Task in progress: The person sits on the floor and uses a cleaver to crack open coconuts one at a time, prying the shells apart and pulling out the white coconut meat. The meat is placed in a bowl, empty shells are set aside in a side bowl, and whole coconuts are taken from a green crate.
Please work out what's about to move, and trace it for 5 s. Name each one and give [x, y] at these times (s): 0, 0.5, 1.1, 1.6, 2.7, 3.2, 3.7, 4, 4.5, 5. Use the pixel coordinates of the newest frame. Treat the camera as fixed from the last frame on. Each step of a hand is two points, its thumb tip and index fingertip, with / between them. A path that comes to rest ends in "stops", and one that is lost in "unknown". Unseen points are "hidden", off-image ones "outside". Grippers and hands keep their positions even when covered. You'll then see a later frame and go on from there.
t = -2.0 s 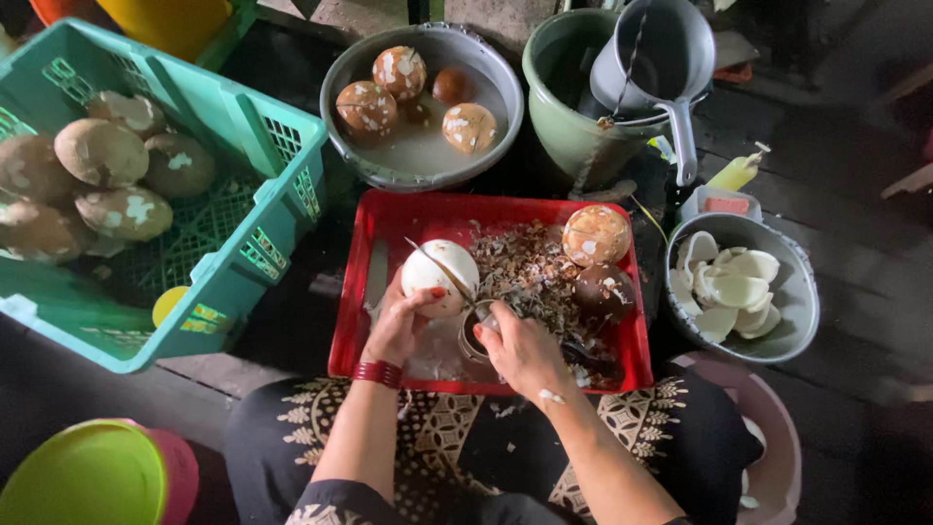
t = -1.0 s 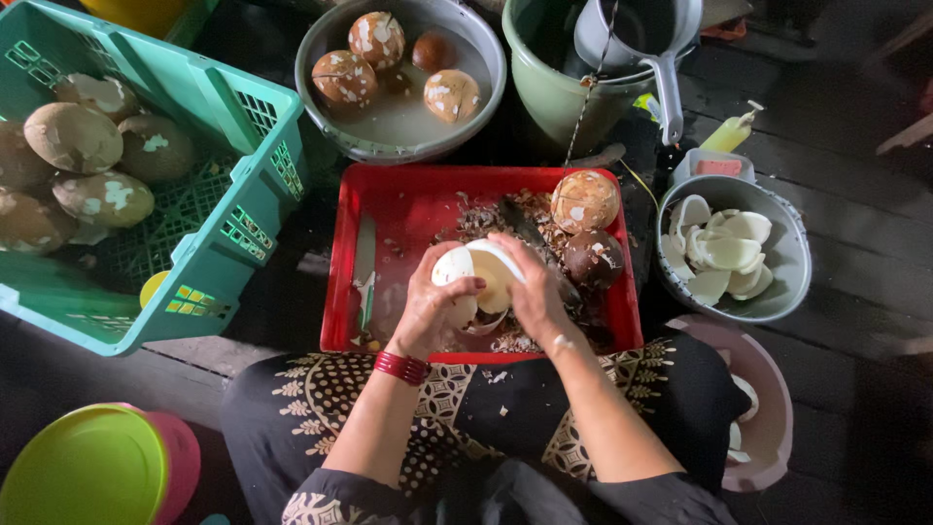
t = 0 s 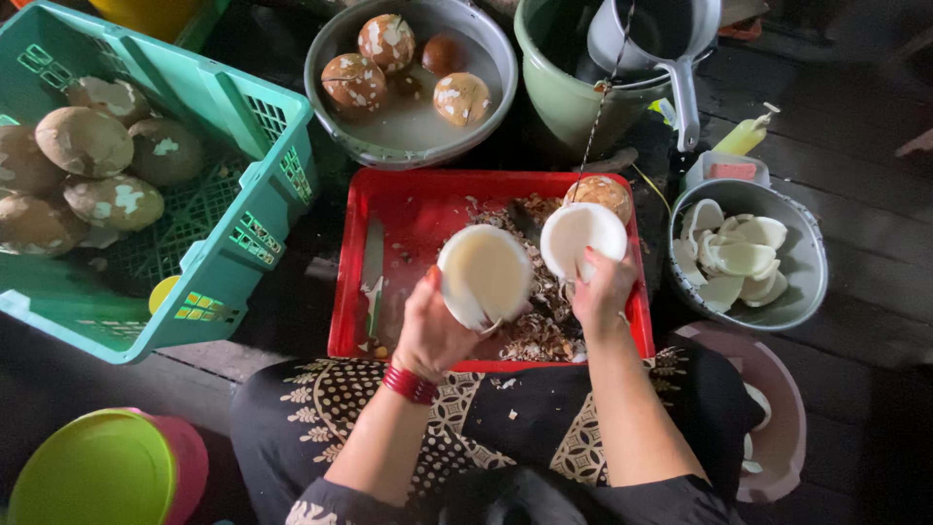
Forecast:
white coconut half with a split rim: [484, 276] [494, 283] [519, 300] [493, 286] [655, 481] [677, 492] [404, 267] [463, 283] [420, 261] [431, 280]
white coconut meat section: [582, 241] [558, 250] [575, 236] [562, 248] hidden hidden [407, 254] [465, 272] [416, 252] [433, 269]
small yellow coconut sprout ball: [475, 248] [410, 245] stops
left hand: [428, 271]/[480, 243] outside/[759, 471] [432, 272]/[512, 251] [485, 307]/[488, 273] [582, 512]/[612, 435] [568, 500]/[590, 458] [406, 278]/[390, 259] [463, 293]/[442, 266] [410, 270]/[384, 248] [437, 276]/[437, 276]
right hand: [590, 249]/[599, 218] [570, 256]/[587, 229] [580, 251]/[586, 231] [576, 253]/[591, 227] [591, 245]/[573, 226] [553, 267]/[535, 255] [539, 264]/[529, 250] [500, 269]/[497, 238] [486, 298]/[488, 264] [550, 319]/[544, 294]

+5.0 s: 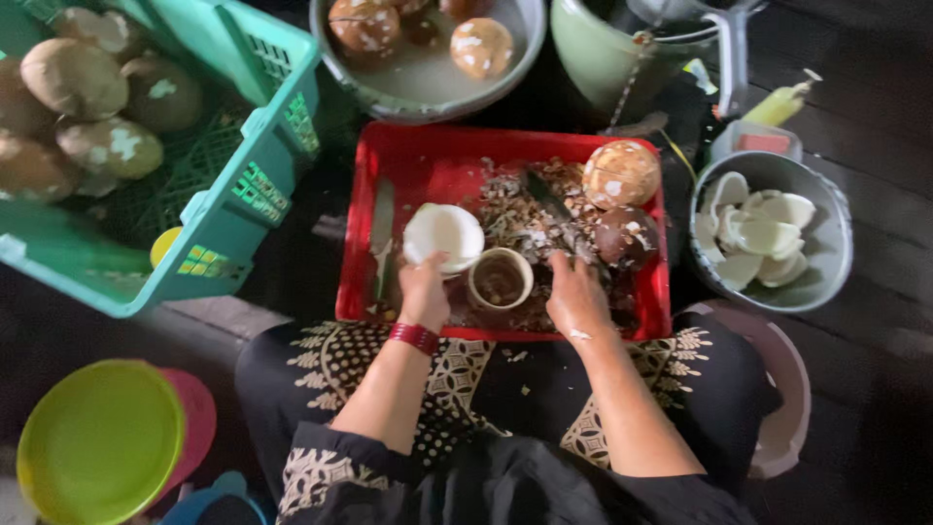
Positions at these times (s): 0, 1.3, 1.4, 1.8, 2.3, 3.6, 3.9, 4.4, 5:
white coconut meat section: [443, 235] [433, 251] [433, 251] [433, 251] [429, 264] [448, 209] [495, 201] [483, 237] [449, 203]
white coconut meat wedge: hidden hidden hidden hidden hidden hidden hidden [561, 202] [504, 216]
cleaver with a long wooden handle: [639, 127] [639, 127] [639, 127] [639, 127] [629, 141] [726, 204] [551, 167] [569, 165] [591, 186]
left hand: [446, 242]/[445, 242] [401, 224]/[364, 216] [375, 233]/[346, 232] [367, 229]/[333, 226] [424, 277]/[396, 230] [428, 199]/[413, 192] [480, 206]/[461, 180] [488, 245]/[495, 208] [409, 186]/[454, 181]
right hand: [560, 291]/[556, 266] [554, 248]/[548, 231] [557, 245]/[551, 233] [524, 257]/[520, 248] [657, 154]/[627, 126] [668, 243]/[668, 250] [532, 214]/[545, 189] [562, 233]/[555, 201] [584, 205]/[562, 189]

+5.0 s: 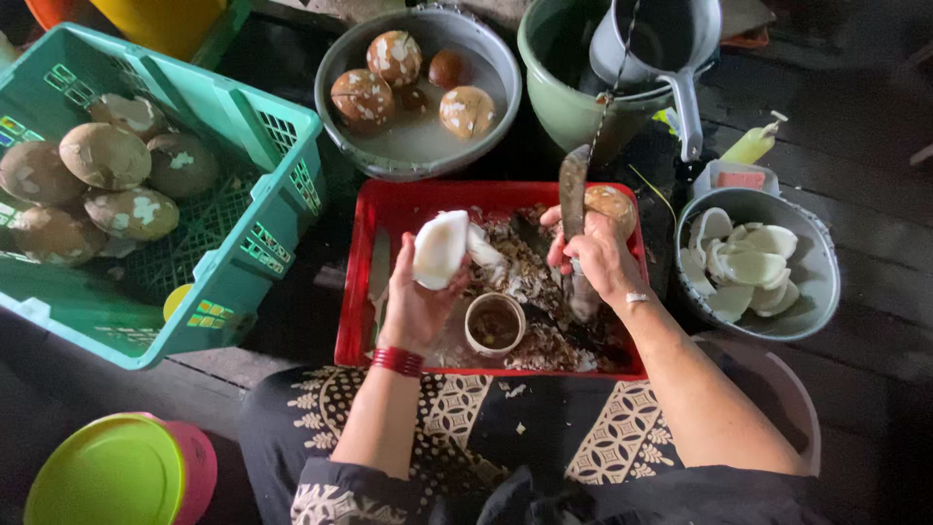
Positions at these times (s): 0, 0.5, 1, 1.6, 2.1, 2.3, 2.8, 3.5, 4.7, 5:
white coconut meat section: [440, 248] [483, 249] [479, 238] [447, 221] [481, 241] [494, 247] [483, 235] [482, 234] [423, 130] hidden
cleaver with a long wooden handle: [574, 226] [600, 289] [598, 288] [539, 229] [596, 303] [609, 295] [610, 294] [605, 276] [629, 277] [624, 312]
left hand: [404, 234]/[447, 227] [455, 233]/[472, 210] [440, 232]/[472, 211] [402, 197]/[443, 188] [456, 228]/[468, 216] [466, 232]/[474, 214] [449, 220]/[475, 203] [445, 218]/[481, 204] [428, 153]/[412, 117] [410, 161]/[406, 160]
right hand: [570, 244]/[548, 231] [533, 259]/[538, 263] [525, 263]/[524, 259] [548, 242]/[541, 231] [529, 254]/[510, 245] [533, 252]/[539, 254] [537, 271]/[524, 275] [518, 254]/[519, 257] [513, 270]/[561, 278] [556, 282]/[545, 264]

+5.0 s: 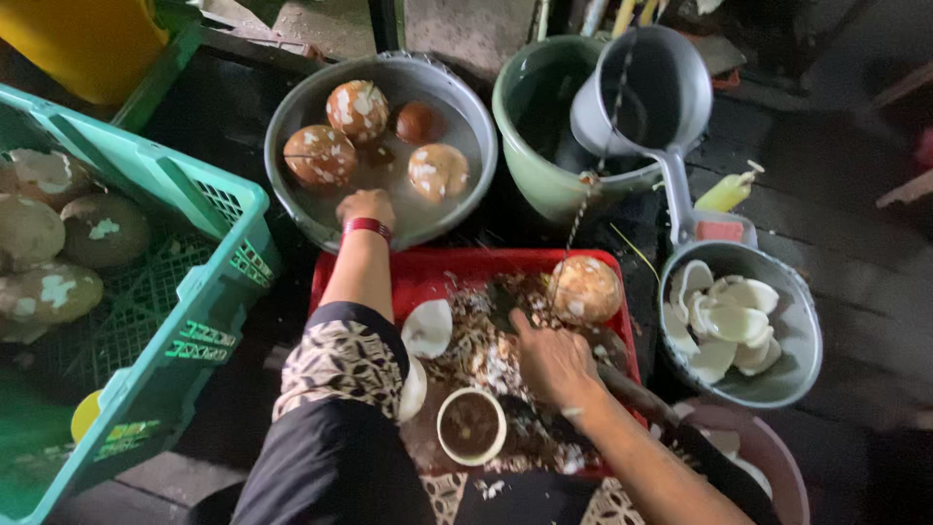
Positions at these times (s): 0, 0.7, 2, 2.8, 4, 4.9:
white coconut meat section: hidden hidden [487, 302] [480, 300] [464, 323] [485, 326]
cleaver with a long wooden handle: [609, 379] [473, 204] [603, 384] [611, 345] [631, 342] [602, 346]
left hand: [380, 206]/[375, 204] [384, 212]/[384, 210] [457, 297]/[477, 278] [447, 285]/[481, 266] [424, 303]/[458, 285] [451, 315]/[475, 299]
right hand: [537, 346]/[525, 322] [416, 212]/[421, 211] [528, 342]/[510, 321] [516, 313]/[507, 302] [525, 312]/[543, 319] [498, 336]/[513, 348]

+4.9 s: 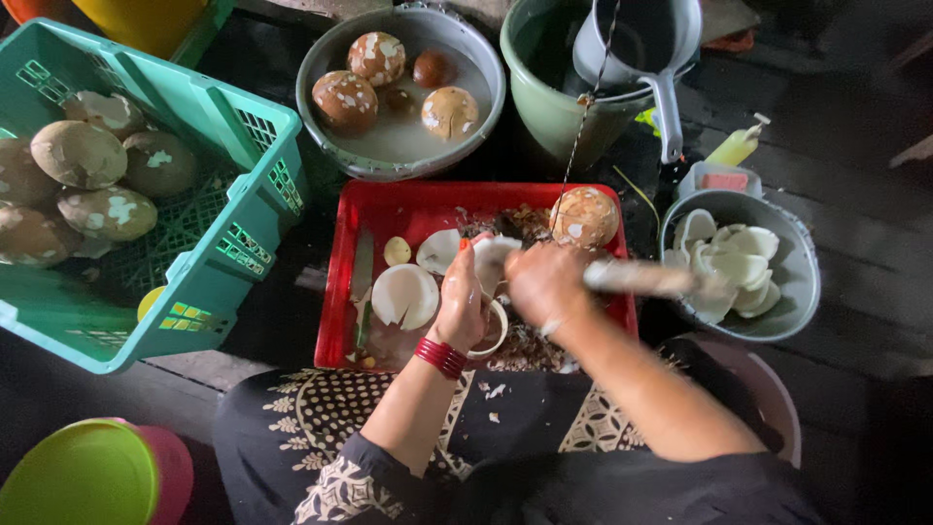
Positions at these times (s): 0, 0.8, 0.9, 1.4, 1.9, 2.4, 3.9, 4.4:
white coconut meat section: [493, 262] [486, 270] [487, 277] [472, 281] [489, 321] [392, 364] [116, 409] [111, 406]
cleaver with a long wooden handle: [601, 276] [590, 285] [605, 268] [591, 312] [508, 294] [365, 307] [117, 377] [111, 378]
left hand: [461, 250]/[485, 239] [458, 257]/[486, 249] [458, 259]/[483, 252] [459, 279]/[462, 256] [505, 326]/[492, 283] [416, 348]/[369, 312] [74, 393]/[92, 373] [75, 394]/[87, 374]
right hand: [504, 267]/[518, 281] [508, 289]/[514, 297] [514, 286]/[525, 295] [479, 294]/[487, 314] [477, 224]/[470, 235] [432, 213]/[418, 199] [575, 276]/[571, 260] [573, 283]/[567, 265]

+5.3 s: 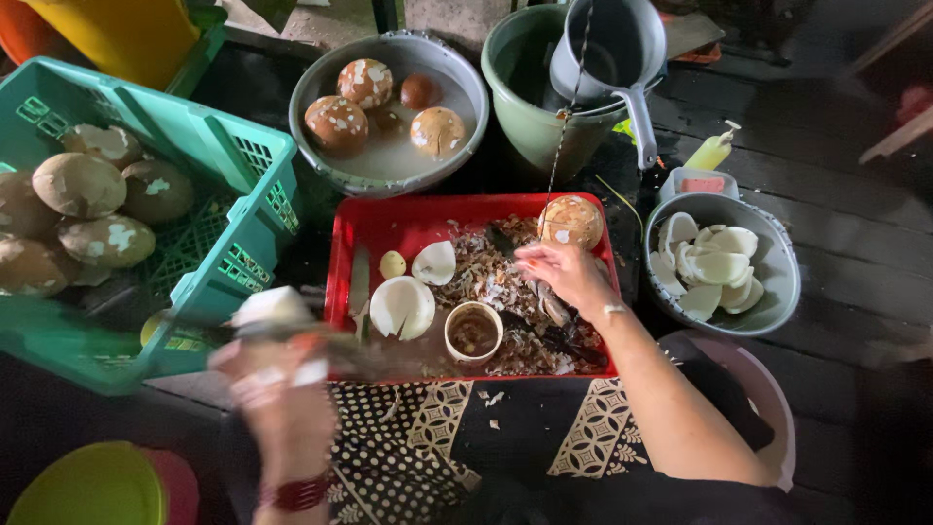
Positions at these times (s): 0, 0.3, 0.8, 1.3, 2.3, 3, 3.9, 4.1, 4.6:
white coconut meat section: [271, 314] [504, 336] [452, 263] [479, 255] [532, 240] [556, 253] [553, 266] [552, 258] [552, 258]
white coconut meat wedge: [434, 262] [434, 262] [434, 262] [434, 262] [434, 262] [446, 248] [427, 238] [423, 230] [424, 245]
cleaver with a long wooden handle: [277, 335] [515, 317] [601, 241] [526, 261] [561, 240] [581, 220] [577, 226] [577, 225] [564, 227]
left hand: [313, 338]/[273, 327] [536, 349]/[512, 293] [436, 264]/[438, 244] [394, 168]/[390, 159] [519, 242]/[522, 243] [437, 246]/[427, 235] [430, 253]/[414, 219] [440, 264]/[415, 219] [426, 260]/[413, 232]
right hand: [526, 264]/[515, 251] [506, 288]/[484, 288] [594, 202]/[578, 217] [535, 271]/[550, 273] [542, 234]/[545, 222] [575, 228]/[582, 222] [571, 247]/[567, 232] [570, 243]/[576, 231] [564, 233]/[563, 222]

